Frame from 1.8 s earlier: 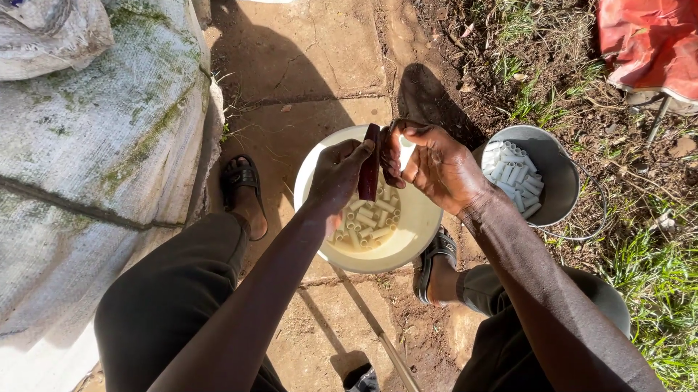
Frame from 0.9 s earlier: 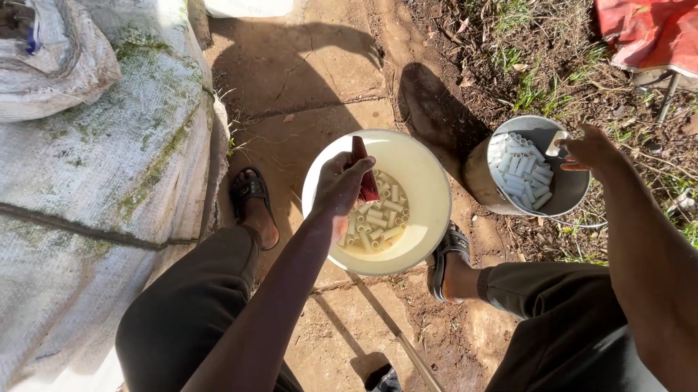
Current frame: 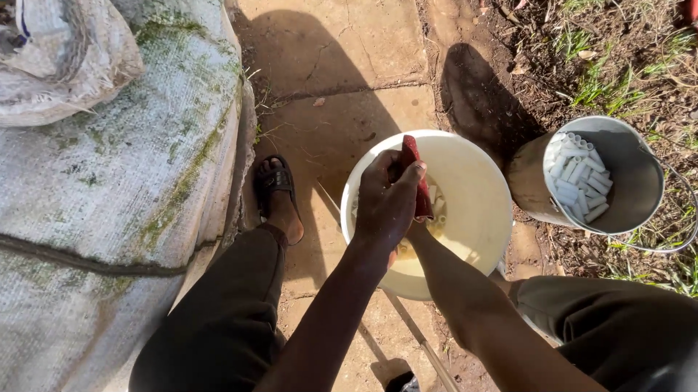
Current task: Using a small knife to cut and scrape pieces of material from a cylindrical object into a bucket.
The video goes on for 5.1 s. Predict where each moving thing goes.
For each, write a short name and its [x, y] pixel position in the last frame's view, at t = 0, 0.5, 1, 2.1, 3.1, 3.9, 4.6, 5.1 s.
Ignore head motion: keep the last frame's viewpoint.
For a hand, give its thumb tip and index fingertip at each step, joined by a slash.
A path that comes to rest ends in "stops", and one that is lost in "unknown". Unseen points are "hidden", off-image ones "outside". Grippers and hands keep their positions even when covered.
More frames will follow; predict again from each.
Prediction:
dark red folded sandpaper: [418, 179] [416, 189] [409, 211] [429, 170] [436, 174] [432, 173] stops
short white tube: hidden hidden [476, 208] [466, 167] [482, 171] [465, 176] [476, 161] [457, 185]
left hand: [419, 164]/[417, 164] [421, 177]/[417, 177] [407, 187]/[414, 195] [427, 141]/[438, 152] [435, 143]/[446, 152] [425, 140]/[442, 149] [429, 146]/[442, 162] [424, 143]/[440, 151]
right hand: [377, 206]/[377, 202] [390, 211]/[392, 206] [462, 216]/[449, 195] [447, 170]/[448, 155] [463, 172]/[464, 168] [438, 185]/[442, 165] [455, 164]/[459, 151] [439, 185]/[446, 173]

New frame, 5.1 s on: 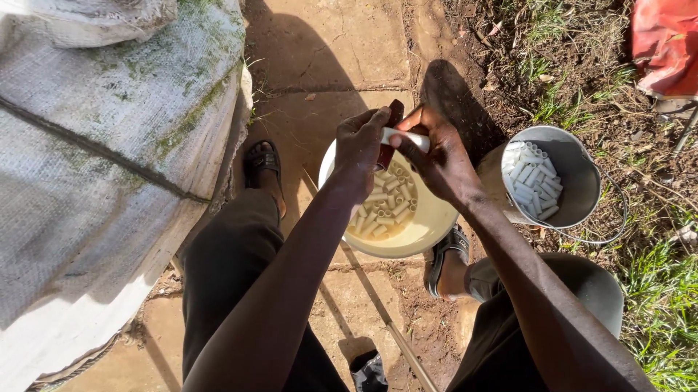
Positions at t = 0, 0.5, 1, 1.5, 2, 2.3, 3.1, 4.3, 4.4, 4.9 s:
short white tube: [406, 139] [403, 141] [413, 130] [415, 123] [401, 151] [408, 142] [420, 121] [401, 145] [421, 124] [413, 125]
left hand: [385, 109]/[396, 116] [381, 107]/[392, 113] [389, 108]/[398, 114] [395, 112]/[400, 122] [383, 114]/[396, 121] [391, 107]/[403, 117] [391, 111]/[399, 122] [383, 120]/[395, 130] [389, 118]/[395, 129] [389, 106]/[394, 121]
right hand: [391, 137]/[398, 130] [378, 149]/[388, 139] [400, 123]/[408, 126] [416, 114]/[417, 117] [381, 148]/[384, 156] [400, 131]/[400, 138] [407, 128]/[411, 120] [382, 142]/[386, 138] [406, 120]/[410, 116] [410, 128]/[408, 119]

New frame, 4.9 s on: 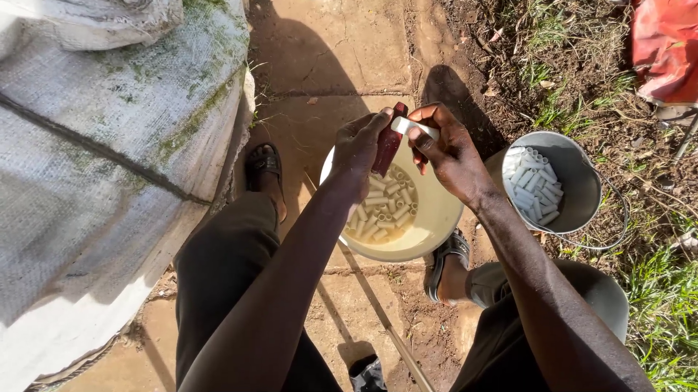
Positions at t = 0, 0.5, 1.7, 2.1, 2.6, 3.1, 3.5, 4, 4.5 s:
short white tube: [414, 130] [413, 131] [386, 154] [405, 125] [407, 135] [396, 147] [394, 149] [410, 141] [395, 150]
left hand: [391, 111]/[396, 126] [386, 110]/[386, 132] [370, 116]/[382, 128] [372, 112]/[376, 127] [377, 109]/[384, 121] [375, 118]/[383, 129] [376, 115]/[386, 130] [375, 111]/[382, 124] [381, 106]/[382, 125]
right hand: [412, 133]/[409, 124] [403, 140]/[399, 122] [379, 159]/[375, 150] [398, 154]/[395, 145] [397, 140]/[399, 118] [393, 152]/[387, 141] [389, 155]/[383, 143] [400, 152]/[401, 132] [386, 161]/[397, 155]

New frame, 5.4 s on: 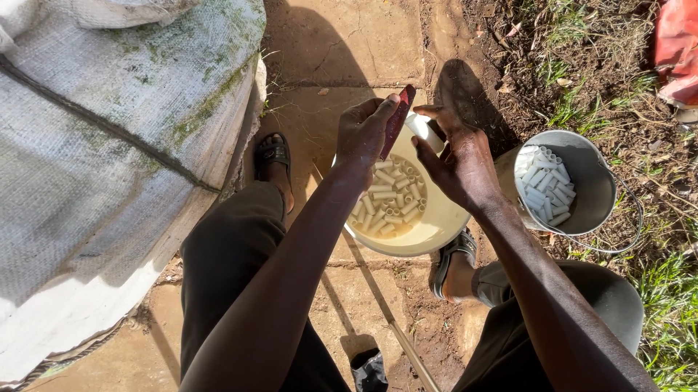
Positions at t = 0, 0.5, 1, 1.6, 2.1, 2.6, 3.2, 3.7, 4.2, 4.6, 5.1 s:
dark red folded sandpaper: [396, 123] [399, 133] stops
left hand: [398, 98]/[400, 116] [401, 110]/[405, 125] [401, 113]/[407, 125] [398, 107]/[406, 122] [401, 108]/[410, 124] [398, 113]/[405, 130] [401, 106]/[406, 121] [401, 112]/[410, 124] [396, 111]/[405, 123] [399, 110]/[408, 126] [392, 113]/[400, 124]
right hand: [417, 142]/[418, 120] [413, 130]/[415, 113] [417, 125]/[419, 113] [408, 125]/[410, 112] [424, 118]/[422, 109] [415, 133]/[411, 122] [416, 136]/[424, 118] [422, 119]/[426, 112] [415, 126]/[418, 118] [413, 126]/[415, 114] [418, 125]/[420, 113]

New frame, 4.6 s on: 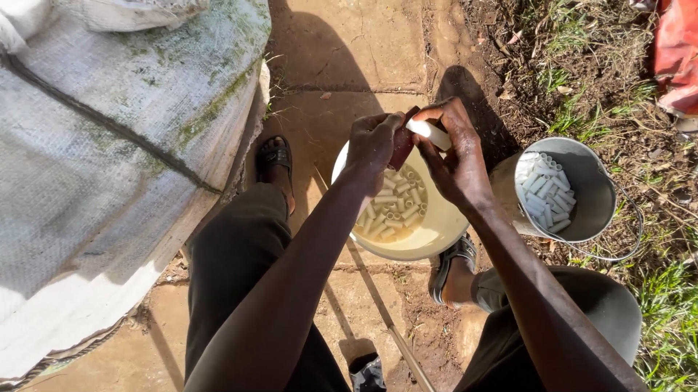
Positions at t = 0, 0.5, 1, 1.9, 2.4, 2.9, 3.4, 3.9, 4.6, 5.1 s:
dark red folded sandpaper: [402, 142] [401, 140] [392, 137] [401, 141] [399, 139] [403, 143] [403, 139] [400, 141] [387, 146] [390, 144]
short white tube: [429, 134] [423, 131] [407, 151] [432, 133] [428, 134] [428, 136] [435, 140] [429, 140] [413, 162] hidden
left hand: [400, 116]/[409, 132] [394, 119]/[401, 130] [386, 121]/[397, 132] [396, 116]/[404, 128] [393, 119]/[401, 129] [399, 122]/[407, 134] [398, 121]/[405, 131] [392, 120]/[400, 133] [380, 125]/[390, 139] [384, 121]/[398, 131]
right hand: [414, 132]/[416, 120] [419, 131]/[421, 119] [395, 151]/[394, 143] [419, 141]/[418, 121] [415, 135]/[416, 127] [419, 138]/[419, 131] [416, 149]/[415, 136] [417, 144]/[416, 134] [410, 166]/[407, 153] [370, 185]/[370, 188]

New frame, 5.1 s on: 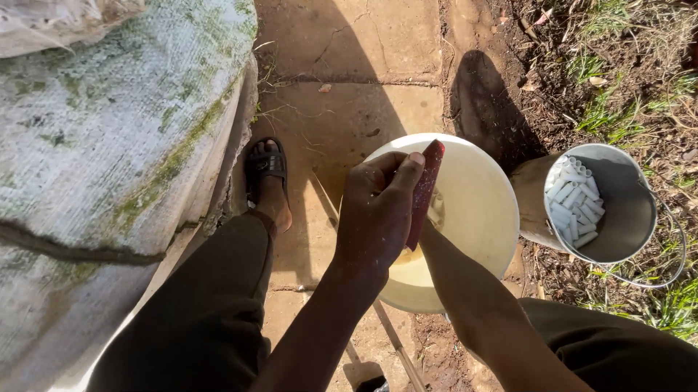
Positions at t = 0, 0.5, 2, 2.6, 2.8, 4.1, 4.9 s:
dark red folded sandpaper: [423, 194] [414, 191] [434, 216] stops
short white tube: hidden hidden [518, 193] [530, 204] stops
left hand: [415, 162]/[434, 176] [414, 153]/[428, 172] [448, 202]/[442, 208] [443, 195]/[435, 199] [441, 195]/[433, 200] [447, 194]/[445, 198] [444, 193]/[442, 197]
right hand: [376, 199]/[376, 201] [408, 184]/[395, 188] [520, 198]/[491, 156] [552, 161]/[524, 165] [529, 177]/[512, 193] [523, 177]/[514, 209] [552, 153]/[513, 207]

